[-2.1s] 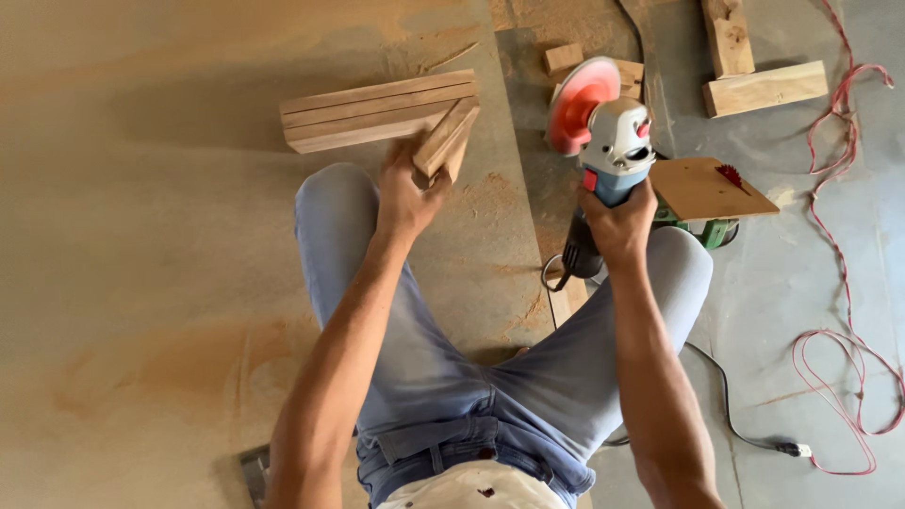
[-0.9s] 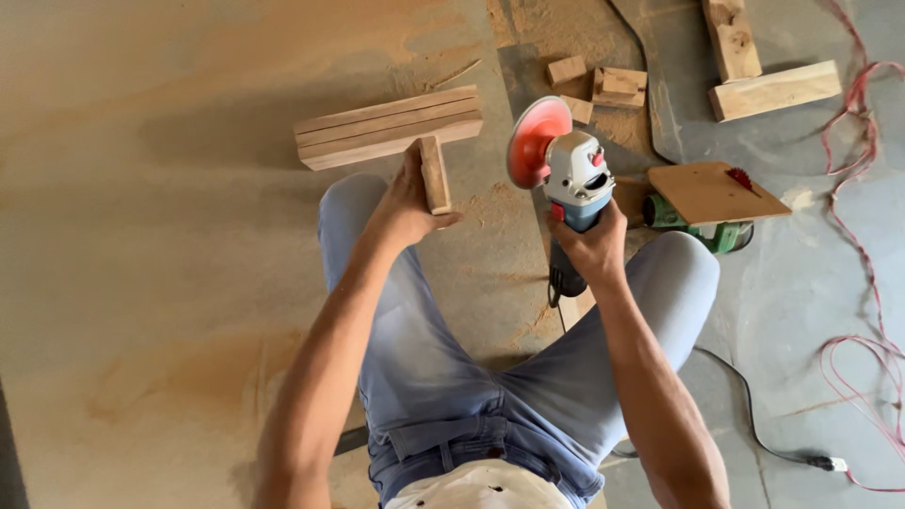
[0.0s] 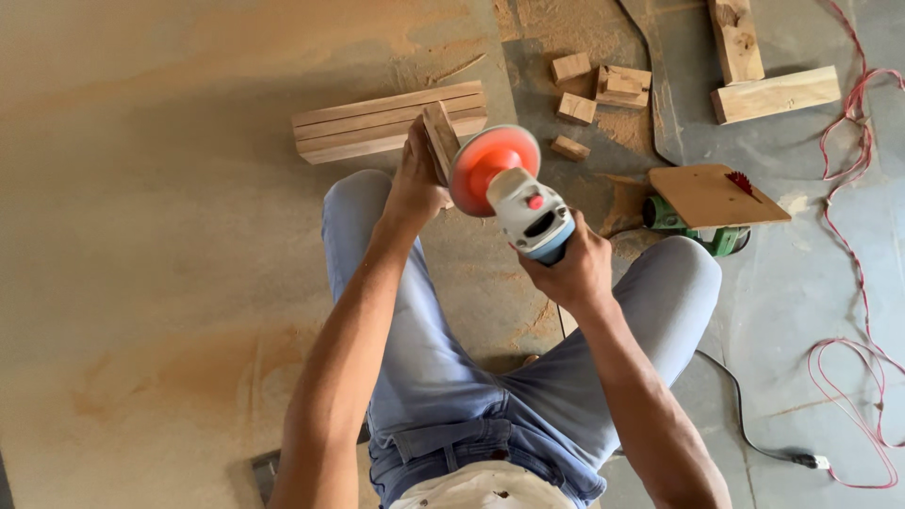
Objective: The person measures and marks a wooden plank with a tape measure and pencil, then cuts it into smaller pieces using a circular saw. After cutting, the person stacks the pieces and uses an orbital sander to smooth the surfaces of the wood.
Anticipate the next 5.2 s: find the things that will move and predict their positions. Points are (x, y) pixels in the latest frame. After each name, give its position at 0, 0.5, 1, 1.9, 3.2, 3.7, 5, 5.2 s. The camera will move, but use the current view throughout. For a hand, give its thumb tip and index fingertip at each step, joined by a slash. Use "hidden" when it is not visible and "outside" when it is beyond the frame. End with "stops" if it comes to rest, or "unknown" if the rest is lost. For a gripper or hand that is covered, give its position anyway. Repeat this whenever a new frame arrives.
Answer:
angle grinder with red sanding disc: (532, 219) (555, 209) (546, 207) (524, 216) (602, 211) (565, 219) (556, 203) (548, 202)
left hand: (457, 177)/(429, 114) (467, 182)/(428, 113) (463, 175)/(427, 113) (449, 166)/(426, 109) (422, 91)/(429, 108) (443, 100)/(446, 129) stops
right hand: (519, 247)/(554, 211) (531, 236)/(564, 204) (525, 234)/(561, 201) (513, 245)/(548, 202) (573, 221)/(591, 205) (539, 244)/(572, 209) (536, 233)/(569, 196) (533, 234)/(567, 197)

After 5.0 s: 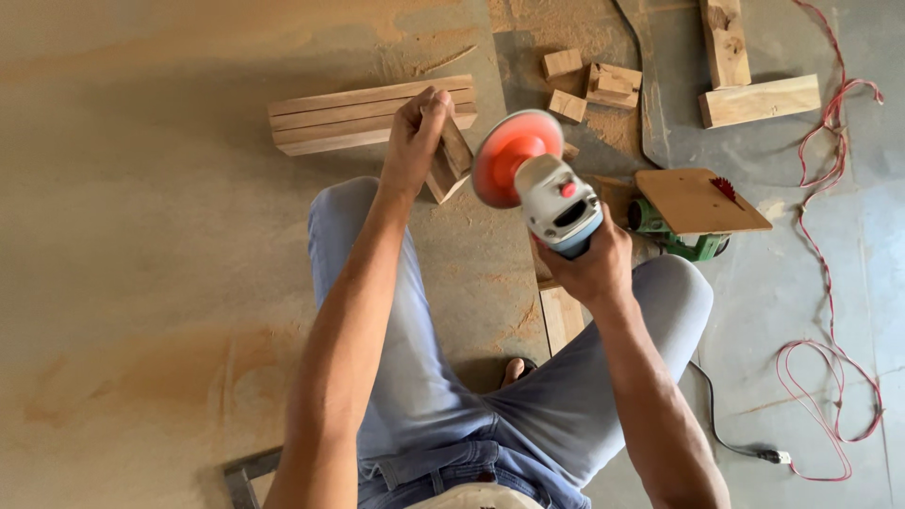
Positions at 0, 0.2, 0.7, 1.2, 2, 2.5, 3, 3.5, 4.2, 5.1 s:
angle grinder with red sanding disc: (557, 209) (550, 208) (581, 200) (542, 210) (558, 203) (547, 208) (619, 190) (645, 179) (613, 156) (604, 143)
short wooden plank: (450, 158) (447, 157) (451, 159) (447, 158) (451, 156) (455, 156) (457, 162) (455, 115) (205, 291) (203, 309)
left hand: (442, 95)/(443, 123) (440, 95)/(441, 123) (440, 97)/(433, 128) (439, 95)/(441, 125) (441, 97)/(445, 125) (442, 96)/(447, 126) (425, 104)/(433, 117) (466, 175)/(415, 102) (241, 315)/(180, 271) (412, 197)/(393, 148)
right hand: (536, 239)/(571, 203) (533, 241)/(569, 204) (550, 232)/(582, 197) (531, 248)/(565, 206) (542, 240)/(574, 196) (536, 242)/(567, 200) (592, 207)/(609, 188) (617, 185)/(630, 173) (596, 163)/(601, 150) (585, 142)/(592, 131)

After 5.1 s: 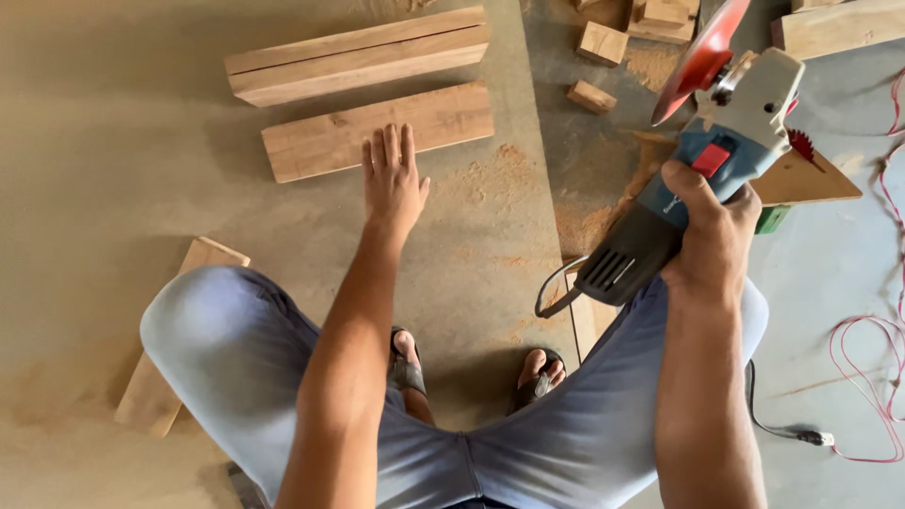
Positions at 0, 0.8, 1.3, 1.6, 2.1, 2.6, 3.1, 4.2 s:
angle grinder with red sanding disc: (703, 170) (755, 187) (743, 203) (748, 200) (748, 195) (722, 212) (734, 217) (595, 276)
short wooden plank: (378, 131) (483, 130) (440, 121) (455, 112) (447, 101) (505, 150) (508, 180) (470, 184)
left hand: (429, 179)/(404, 120) (459, 99)/(474, 68) (471, 133)/(430, 83) (482, 141)/(407, 72) (487, 129)/(412, 67) (488, 172)/(480, 136) (494, 198)/(486, 164) (482, 180)/(484, 151)
right hand: (675, 167)/(685, 145) (736, 185)/(744, 160) (722, 200)/(733, 173) (723, 196)/(733, 175) (723, 193)/(734, 175) (700, 213)/(705, 181) (770, 208)/(719, 196) (557, 310)/(676, 249)

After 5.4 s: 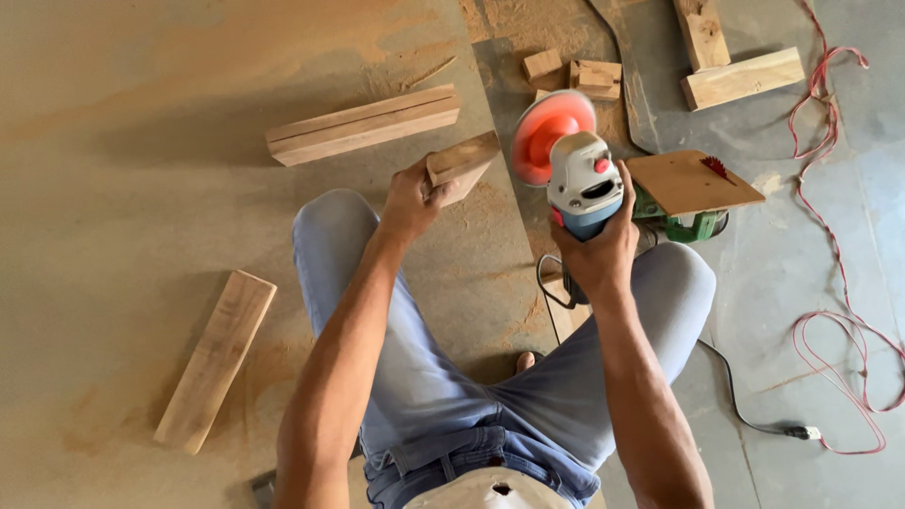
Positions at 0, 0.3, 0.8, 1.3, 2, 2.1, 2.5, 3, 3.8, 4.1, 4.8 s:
angle grinder with red sanding disc: (583, 194) (532, 206) (503, 210) (563, 191) (499, 210) (509, 206) (561, 190) (567, 191) (582, 183) (541, 195) (598, 175)
short wooden plank: (462, 167) (444, 172) (425, 186) (454, 167) (422, 186) (429, 178) (455, 163) (460, 168) (463, 163) (449, 171) (459, 158)
left hand: (453, 182)/(447, 161) (442, 187)/(445, 161) (440, 190)/(444, 161) (447, 182)/(440, 163) (436, 185)/(445, 153) (434, 185)/(444, 155) (449, 180)/(443, 159) (453, 183)/(446, 164) (454, 179)/(446, 160) (447, 181)/(449, 158) (457, 173)/(445, 143)
right hand: (551, 223)/(619, 161) (521, 238)/(582, 173) (499, 250)/(555, 173) (537, 224)/(608, 161) (496, 247)/(559, 172) (501, 242)/(567, 169) (536, 223)/(615, 158) (545, 227)/(620, 158) (554, 217)/(634, 152) (529, 230)/(603, 158) (569, 202)/(625, 154)

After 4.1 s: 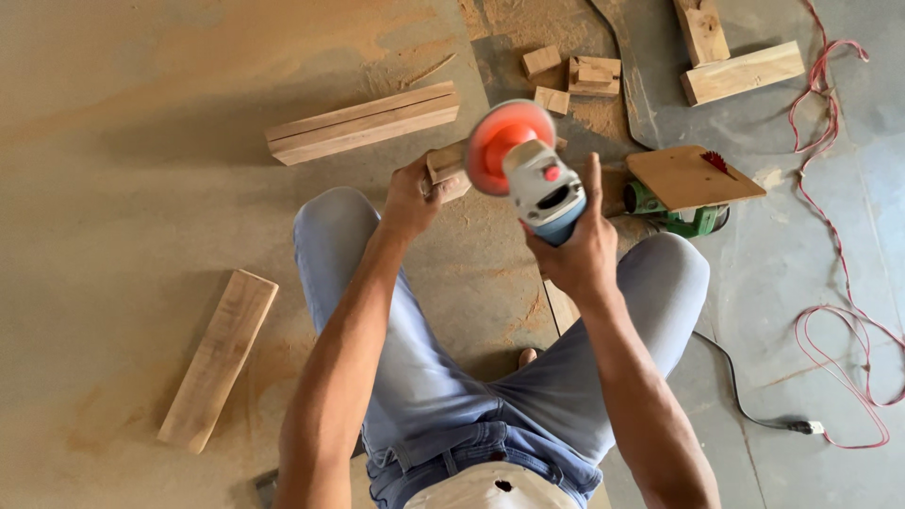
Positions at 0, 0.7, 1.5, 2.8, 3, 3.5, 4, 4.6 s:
angle grinder with red sanding disc: (542, 192) (598, 172) (600, 190) (532, 200) (500, 201) (522, 181) (565, 173) (513, 186)
short wooden plank: (448, 170) (458, 156) (438, 169) (441, 153) (422, 176) (436, 161) (452, 154) (429, 165)
left hand: (446, 180)/(448, 156) (456, 171)/(444, 142) (434, 173)/(409, 142) (436, 169)/(433, 146) (432, 177)/(436, 147) (435, 171)/(433, 146) (440, 170)/(431, 147) (427, 173)/(429, 149)
right hand: (530, 227)/(603, 154) (569, 199)/(624, 150) (573, 205)/(604, 178) (519, 232)/(582, 163) (497, 239)/(551, 160) (511, 217)/(574, 140) (542, 205)/(613, 136) (504, 220)/(567, 146)

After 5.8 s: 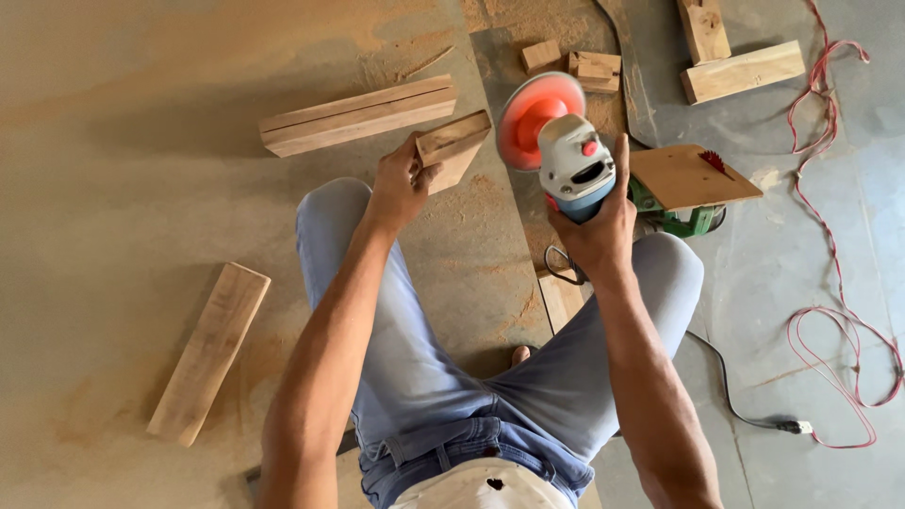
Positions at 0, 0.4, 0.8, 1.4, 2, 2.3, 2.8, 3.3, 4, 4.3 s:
angle grinder with red sanding disc: (574, 173) (509, 186) (536, 181) (542, 179) (534, 178) (506, 188) (596, 162) (603, 180) (584, 190) (540, 197)
short wooden plank: (452, 148) (427, 163) (441, 153) (444, 153) (439, 157) (423, 169) (454, 149) (412, 120) (430, 137) (431, 136)
left hand: (441, 163)/(434, 141) (430, 168)/(435, 142) (440, 165)/(436, 141) (442, 167)/(434, 142) (438, 169)/(435, 142) (427, 172)/(435, 147) (438, 168)/(433, 144) (427, 156)/(382, 86) (458, 177)/(406, 103) (452, 173)/(404, 106)
right hand: (550, 203)/(630, 132) (503, 222)/(571, 145) (524, 214)/(597, 143) (528, 215)/(597, 140) (521, 213)/(591, 137) (507, 226)/(566, 143) (567, 193)/(639, 126) (575, 196)/(609, 166) (552, 207)/(596, 161) (517, 226)/(583, 154)

